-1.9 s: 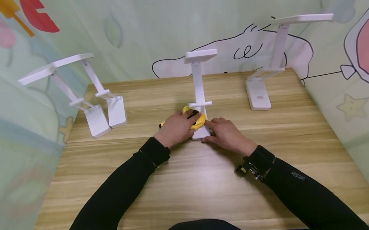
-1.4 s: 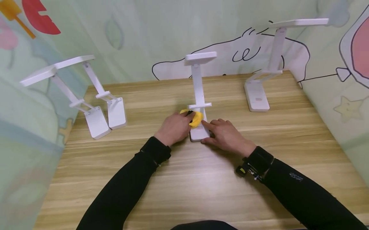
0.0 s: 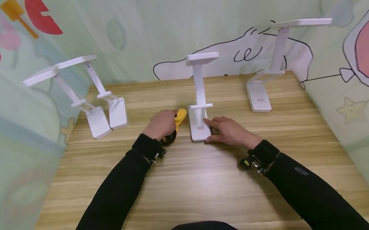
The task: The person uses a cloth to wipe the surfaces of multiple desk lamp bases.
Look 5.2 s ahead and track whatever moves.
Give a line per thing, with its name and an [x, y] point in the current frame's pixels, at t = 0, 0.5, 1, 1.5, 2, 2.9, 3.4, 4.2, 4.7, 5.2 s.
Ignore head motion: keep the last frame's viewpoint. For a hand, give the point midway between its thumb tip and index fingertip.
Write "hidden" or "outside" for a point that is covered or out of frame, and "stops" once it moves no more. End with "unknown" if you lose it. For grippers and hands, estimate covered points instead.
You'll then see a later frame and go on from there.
yellow and black cloth: [178, 121] [184, 115] [184, 131] [193, 123] [198, 129] [201, 136] [184, 118] [193, 120] [184, 125] [184, 140]
left hand: [180, 116] [188, 109] [189, 126] [197, 119] [201, 128] [203, 136] [185, 118] [191, 119] [188, 115] [191, 128]

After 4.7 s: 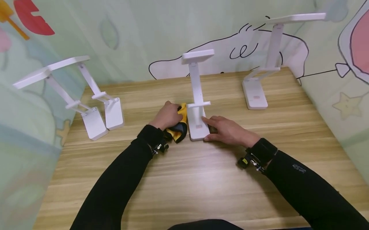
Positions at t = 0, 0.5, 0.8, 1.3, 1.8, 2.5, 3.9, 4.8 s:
yellow and black cloth: [180, 124] [181, 140] [178, 146] [180, 153] [165, 140] [167, 139] [167, 140] [186, 126]
white folding desk lamp: [198, 96] [198, 95] [198, 96] [199, 96] [199, 95] [201, 92] [222, 69] [221, 69]
left hand: [185, 114] [187, 127] [187, 133] [189, 145] [171, 131] [172, 132] [172, 132] [183, 114]
right hand: [207, 128] [207, 127] [206, 128] [208, 127] [202, 132] [205, 129] [221, 108] [204, 116]

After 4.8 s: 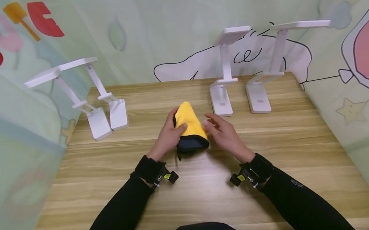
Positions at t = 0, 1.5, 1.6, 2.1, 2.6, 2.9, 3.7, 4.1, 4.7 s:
yellow and black cloth: [190, 128] [216, 125] stops
white folding desk lamp: [103, 93] [103, 93] [103, 93] [103, 92] [107, 92] [120, 94] [136, 96] [149, 100] [164, 104]
left hand: [188, 115] [148, 109] [140, 108] [132, 112] [134, 115] [144, 118] [158, 124] [169, 126] [181, 131]
right hand: [208, 118] [219, 125] [218, 125] [219, 124] [219, 124] [221, 124] stops

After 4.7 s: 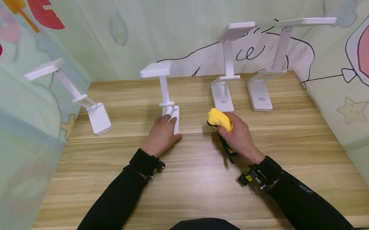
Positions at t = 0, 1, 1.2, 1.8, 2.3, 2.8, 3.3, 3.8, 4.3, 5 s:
yellow and black cloth: [220, 121] [219, 123] [218, 123] [208, 125] [191, 126] [206, 124] [200, 123] [206, 122] [204, 117] [212, 133]
white folding desk lamp: [166, 100] [193, 109] [195, 109] [196, 109] [196, 109] [196, 109] [196, 109] hidden hidden hidden
left hand: [183, 128] [200, 140] [202, 142] [193, 130] [194, 128] unknown
right hand: [224, 121] [224, 122] [223, 123] [213, 126] [193, 130] [211, 126] [206, 125] [210, 123] [200, 114] [209, 116]

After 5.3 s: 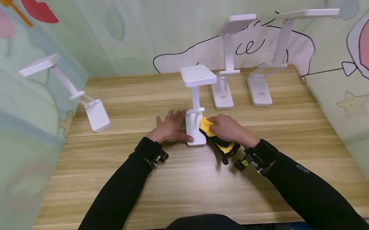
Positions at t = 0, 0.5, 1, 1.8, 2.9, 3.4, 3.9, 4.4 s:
yellow and black cloth: [216, 135] [204, 118] [204, 127] [201, 119] [198, 121] [201, 119] [206, 134] [199, 123]
right hand: [213, 124] [209, 118] [209, 129] [205, 122] [204, 129] [205, 125] [212, 141] [204, 130]

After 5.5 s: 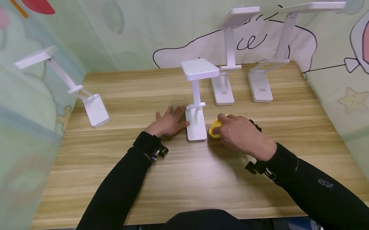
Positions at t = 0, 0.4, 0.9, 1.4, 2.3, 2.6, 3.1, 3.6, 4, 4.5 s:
yellow and black cloth: [216, 128] [193, 133] [208, 105] [211, 128] [198, 143] [211, 138] [199, 115] [202, 120] [202, 133] [201, 129]
right hand: [219, 135] [199, 140] [211, 111] [216, 136] [204, 148] [218, 140] [202, 119] [204, 126] [206, 135] [204, 119]

